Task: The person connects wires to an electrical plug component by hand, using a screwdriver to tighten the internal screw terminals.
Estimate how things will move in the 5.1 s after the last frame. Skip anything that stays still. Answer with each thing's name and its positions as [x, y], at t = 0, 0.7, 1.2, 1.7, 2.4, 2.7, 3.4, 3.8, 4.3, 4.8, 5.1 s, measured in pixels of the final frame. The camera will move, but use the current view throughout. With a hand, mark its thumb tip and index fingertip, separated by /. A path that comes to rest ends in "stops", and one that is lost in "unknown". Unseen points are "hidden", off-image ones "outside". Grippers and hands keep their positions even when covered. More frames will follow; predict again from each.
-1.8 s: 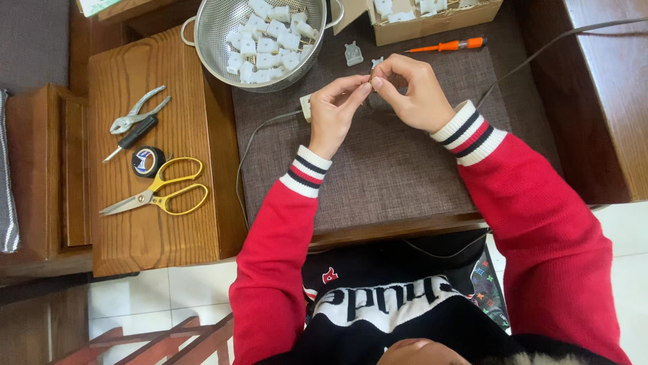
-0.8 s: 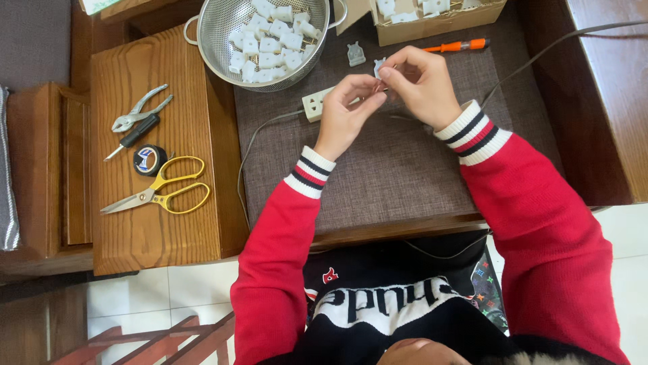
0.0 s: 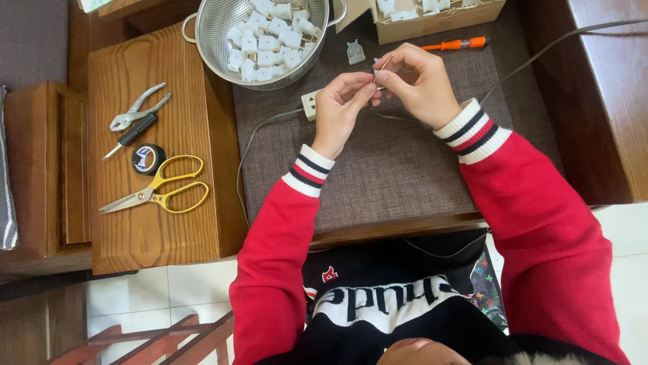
brass plug pin: [385, 63] [382, 63] [371, 52] [370, 56] [360, 59] stops
brass plug pin: [382, 88] [382, 88] [382, 88] [381, 93] [371, 80] stops
left hand: [374, 87]/[373, 80] [374, 86]/[373, 81] [360, 79]/[358, 73] [363, 80]/[362, 76] [369, 85]/[357, 85] stops
right hand: [376, 75]/[381, 75] [380, 67]/[384, 75] [402, 51]/[399, 53] [384, 93]/[384, 89] [374, 83]/[375, 80] [374, 80]/[376, 80] [376, 79]/[376, 77] [375, 80]/[377, 80] [377, 78]/[383, 82] [375, 78]/[379, 84] [374, 83]/[376, 83]

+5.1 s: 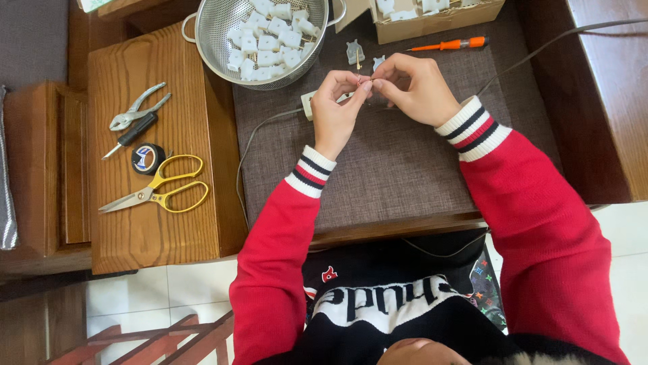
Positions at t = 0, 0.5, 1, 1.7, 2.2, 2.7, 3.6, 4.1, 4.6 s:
brass plug pin: [370, 79] [370, 78] [369, 77] [370, 78] [363, 79] [371, 75] [383, 71] stops
left hand: [369, 84]/[358, 85] [369, 84]/[359, 84] [369, 84]/[358, 83] [368, 84]/[359, 85] [365, 81]/[354, 83] [364, 82]/[353, 82] [369, 85]/[373, 77] stops
right hand: [374, 82]/[376, 83] [374, 77]/[379, 85] [375, 81]/[375, 78] [377, 79]/[378, 79] [388, 84]/[387, 82] [377, 77]/[376, 71] [393, 58]/[384, 62] [391, 61]/[383, 66] [391, 62]/[383, 68]

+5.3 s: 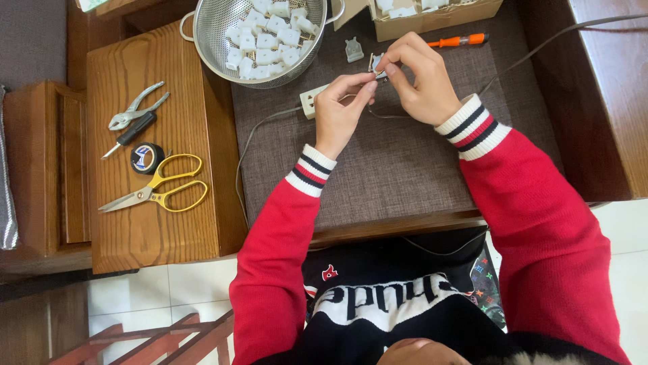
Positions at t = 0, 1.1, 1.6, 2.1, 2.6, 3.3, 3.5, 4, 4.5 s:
brass plug pin: [371, 62] [372, 63] [373, 69] [371, 74] [370, 76] [363, 72] stops
brass plug pin: [381, 75] [380, 67] [377, 70] [375, 73] [374, 75] [369, 75] stops
left hand: [373, 84]/[375, 78] [373, 84]/[365, 69] [375, 88]/[370, 82] [373, 88]/[372, 69] [374, 88]/[373, 76] [368, 84]/[369, 67] [367, 84]/[368, 68] stops
right hand: [388, 63]/[381, 69] [386, 66]/[381, 49] [381, 69]/[384, 64] [381, 71]/[380, 69] [377, 73]/[376, 72] [386, 83]/[390, 79] [384, 83]/[392, 79] [385, 73]/[387, 74] [372, 76]/[376, 77]

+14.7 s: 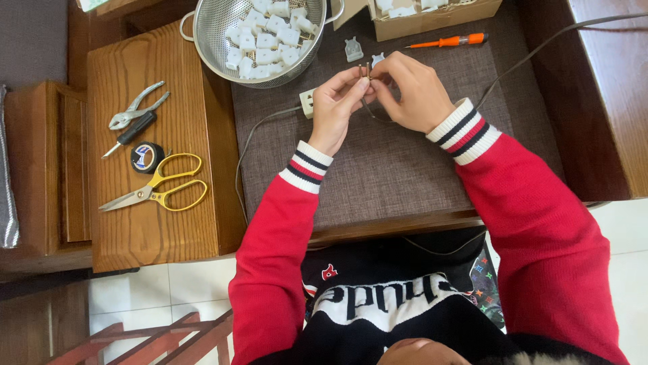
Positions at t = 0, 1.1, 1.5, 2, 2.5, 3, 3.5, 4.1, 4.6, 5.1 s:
orange screwdriver: [447, 43] [447, 43] [447, 43] [447, 43] [447, 43] [442, 42] [408, 44] [400, 61] [403, 63] [406, 61]
brass plug pin: [360, 70] [365, 74] [364, 74] [357, 71] [355, 73] [353, 74] [342, 69] stops
brass plug pin: [368, 70] [371, 74] [373, 71] [368, 68] [369, 72] [366, 70] [353, 67] stops
left hand: [366, 82]/[367, 70] [375, 88]/[369, 77] [371, 85]/[368, 77] [366, 81]/[363, 71] [367, 83]/[369, 73] [366, 81]/[368, 69] [354, 75]/[355, 66] stops
right hand: [377, 80]/[377, 78] [374, 74]/[378, 74] [373, 75]/[375, 76] [372, 78]/[376, 78] [372, 80]/[376, 80] [441, 55]/[451, 38] [415, 47]/[414, 41] [409, 60]/[405, 55] [406, 60]/[406, 56] [414, 51]/[414, 55]

